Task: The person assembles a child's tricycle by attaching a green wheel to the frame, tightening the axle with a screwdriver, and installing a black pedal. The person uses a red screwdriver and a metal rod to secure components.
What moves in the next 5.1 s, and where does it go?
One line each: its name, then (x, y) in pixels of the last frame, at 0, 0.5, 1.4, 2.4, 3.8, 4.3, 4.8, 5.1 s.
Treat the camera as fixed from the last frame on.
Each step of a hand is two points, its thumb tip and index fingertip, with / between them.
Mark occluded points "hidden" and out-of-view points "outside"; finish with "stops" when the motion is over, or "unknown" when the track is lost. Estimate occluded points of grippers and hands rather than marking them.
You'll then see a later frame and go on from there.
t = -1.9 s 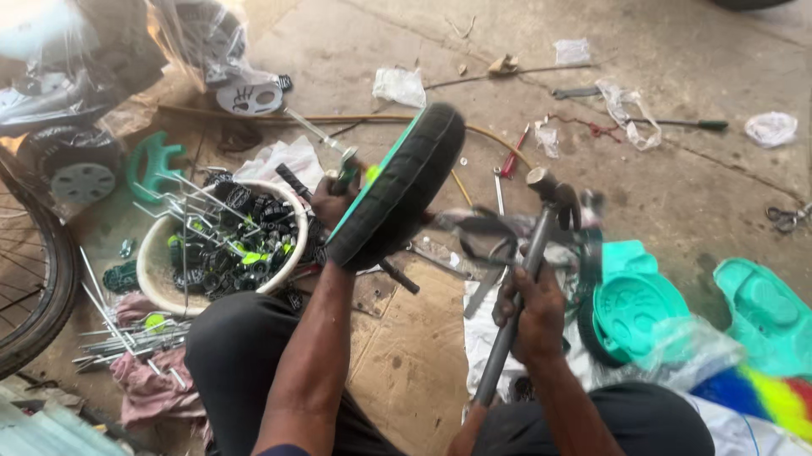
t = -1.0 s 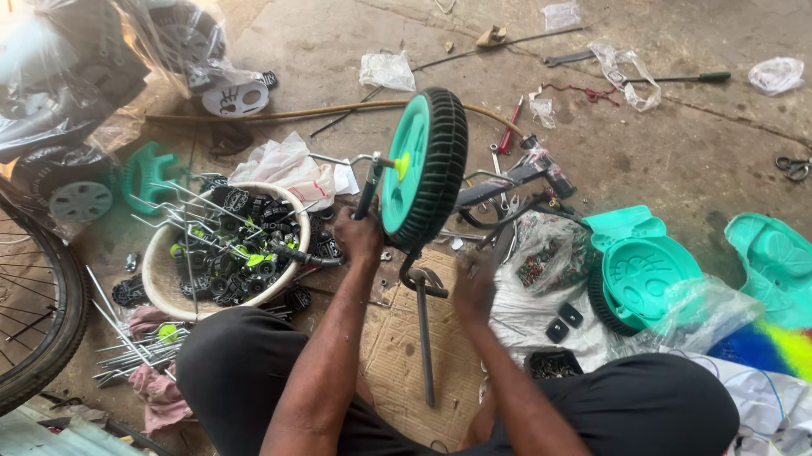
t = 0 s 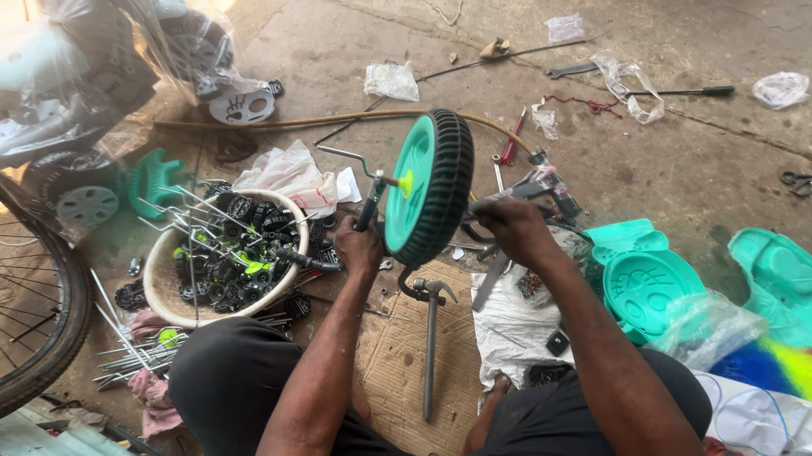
tricycle frame with green wheel: (428, 193) (433, 192) (440, 198) (437, 196) (432, 189) (463, 212) (440, 211) (416, 210)
left hand: (373, 211)/(369, 227) (381, 212)/(375, 231) (385, 212)/(381, 228) (383, 209)/(379, 222) (385, 214)/(383, 232) (404, 232)/(404, 242) (396, 213)/(395, 218) (397, 191)/(395, 197)
right hand: (479, 218)/(473, 206) (493, 184)/(495, 186) (500, 213)/(494, 212) (499, 210)/(493, 205) (491, 258)/(493, 253) (515, 215)/(509, 212) (547, 216)/(541, 208) (595, 209)/(595, 214)

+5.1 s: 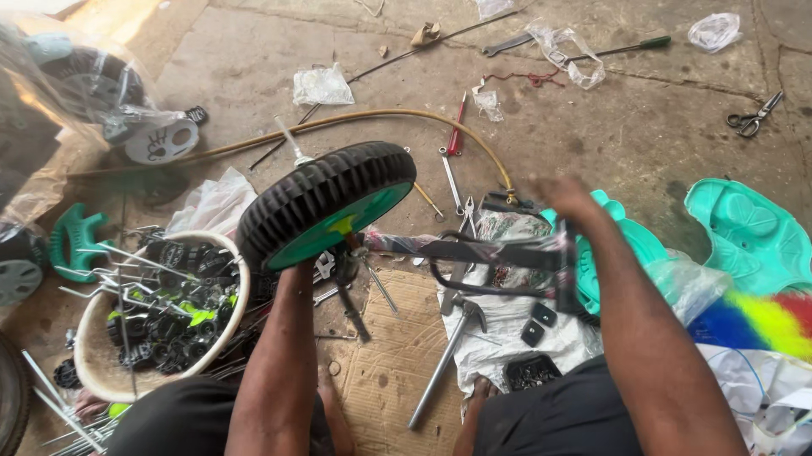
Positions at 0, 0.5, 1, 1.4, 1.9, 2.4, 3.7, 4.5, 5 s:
tricycle frame with green wheel: (340, 222) (325, 150) (296, 177) (310, 198) (327, 191) (312, 172) stops
red screwdriver: (455, 136) (455, 136) (455, 136) (455, 136) (455, 136) (455, 136) (382, 254) (473, 215) (473, 217)
red-sleeved metal screwdriver shaft: hidden hidden hidden hidden hidden hidden hidden (353, 182) (396, 228)
left hand: (325, 199)/(324, 205) (277, 211)/(288, 220) (312, 212)/(294, 195) (309, 231)/(318, 214) (310, 231)/(317, 201) (287, 272)/(271, 234) (325, 190)/(356, 183) (330, 203)/(335, 205) (375, 243)/(374, 233)
right hand: (532, 182)/(534, 186) (454, 236)/(448, 208) (441, 281)/(436, 256) (429, 322)/(435, 292) (412, 312)/(426, 296) (443, 180)/(458, 169) (363, 314)/(355, 301) (448, 227)/(448, 195) (466, 217)/(451, 198)

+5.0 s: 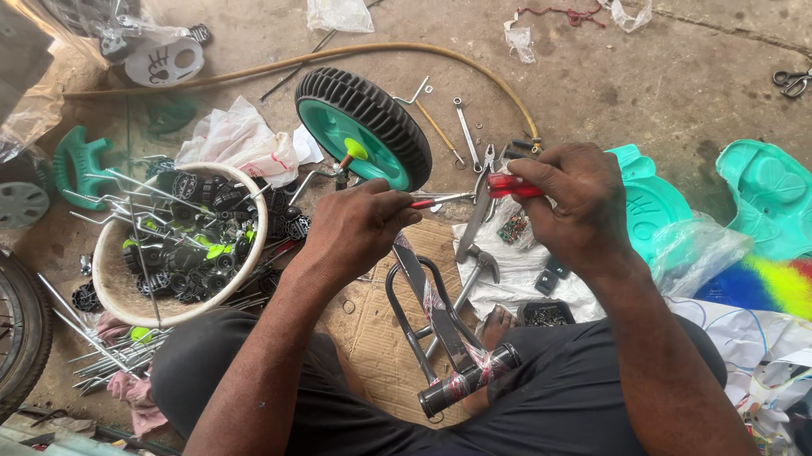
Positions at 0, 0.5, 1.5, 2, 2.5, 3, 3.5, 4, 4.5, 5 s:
tricycle frame with green wheel: (370, 142) (370, 142) (362, 144) (357, 143) (355, 138) (360, 145) (357, 144) (356, 144) (352, 151) (346, 134)
red screwdriver: (513, 186) (479, 207) (434, 235) (431, 242) (428, 249) (427, 255) (430, 255) (429, 256) (430, 256) (411, 254)
left hand: (415, 216)/(412, 203) (416, 223)/(410, 219) (342, 196)/(317, 172) (339, 180)/(334, 161) (334, 174)/(337, 160) (340, 182)/(341, 164) (339, 178)/(338, 165) (342, 181)/(340, 162) (333, 179)/(334, 163) (326, 175)/(331, 158)
right hand: (519, 193)/(508, 172) (486, 224)/(478, 200) (434, 257)/(438, 229) (432, 261)/(435, 230) (431, 259)/(423, 250) (431, 268)/(431, 258) (434, 255)/(438, 243) (435, 260)/(436, 254) (429, 259)/(437, 244) (417, 268)/(417, 254)

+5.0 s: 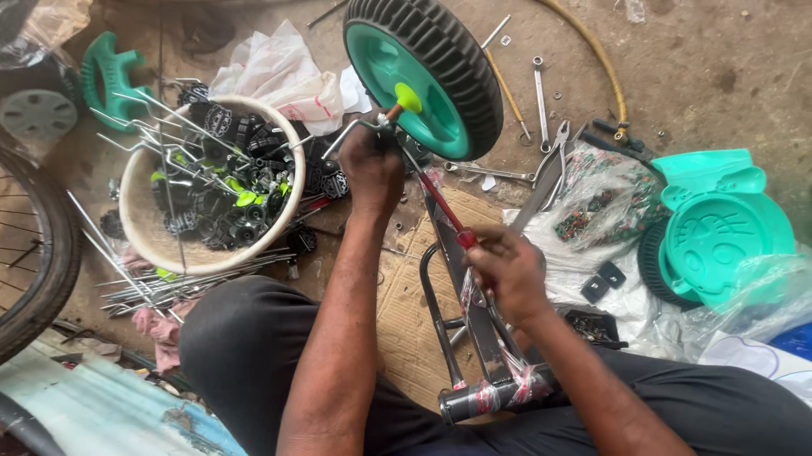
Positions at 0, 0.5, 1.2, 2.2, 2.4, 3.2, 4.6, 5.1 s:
red screwdriver: (466, 238) (476, 239) (474, 235) (478, 219) (486, 228) (482, 235) (476, 225) (472, 224)
left hand: (389, 137)/(398, 118) (395, 136)/(397, 131) (390, 140)/(399, 114) (376, 128)/(384, 121) (389, 134)/(393, 133) (377, 107)/(387, 127) (375, 103)/(386, 119) (373, 112)/(385, 129)
right hand: (474, 256)/(475, 240) (486, 247)/(485, 239) (483, 234)/(480, 226) (483, 232)/(490, 219) (486, 246)/(493, 223) (492, 235)/(486, 230) (485, 231)/(494, 211) (486, 235)/(481, 222)

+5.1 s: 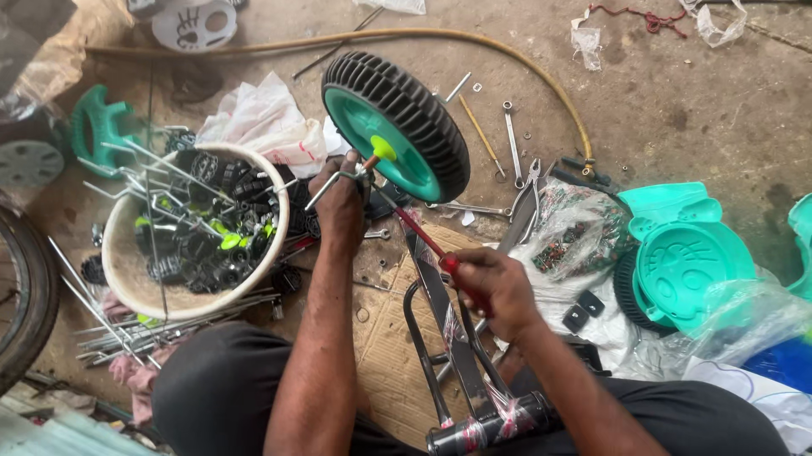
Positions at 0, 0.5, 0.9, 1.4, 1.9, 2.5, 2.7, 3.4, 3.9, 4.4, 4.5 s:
right hand: (462, 274)/(458, 261) (461, 266)/(455, 266) (463, 262)/(458, 255) (451, 267)/(460, 249) (453, 272)/(450, 272) (461, 265)/(453, 260) (460, 261)/(460, 254) (456, 267)/(451, 252) (452, 274)/(449, 255) (443, 278)/(449, 248) (446, 276)/(449, 249)

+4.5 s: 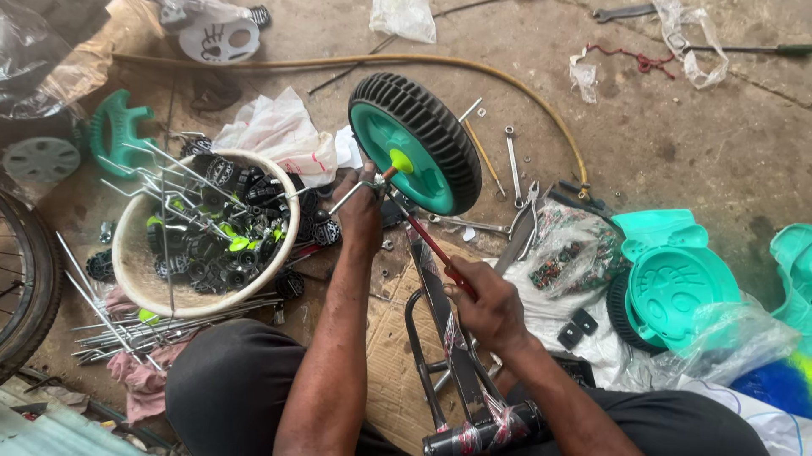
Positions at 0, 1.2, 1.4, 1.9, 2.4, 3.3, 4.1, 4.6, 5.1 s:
tricycle frame with green wheel: (414, 157) (437, 167) (445, 166) (432, 170) (424, 221) (426, 171) (464, 161) (456, 155) (467, 157)
red screwdriver: (452, 270) (459, 299) (466, 302) (610, 271) (604, 276) (530, 276) (557, 306) (509, 266) (505, 269)
left hand: (369, 169)/(370, 195) (411, 200)/(393, 187) (411, 199)/(400, 194) (400, 204)/(373, 208) (369, 231)/(367, 227) (505, 178)/(449, 161) (517, 171)/(504, 144) (517, 157)/(505, 139) (520, 161)/(511, 143)
right hand: (449, 290)/(454, 264) (458, 322)/(475, 304) (453, 338)/(475, 312) (544, 268)/(552, 264) (549, 270)/(554, 255) (515, 293)/(528, 280) (549, 279)/(562, 268) (500, 287)/(528, 259) (494, 291)/(516, 261)

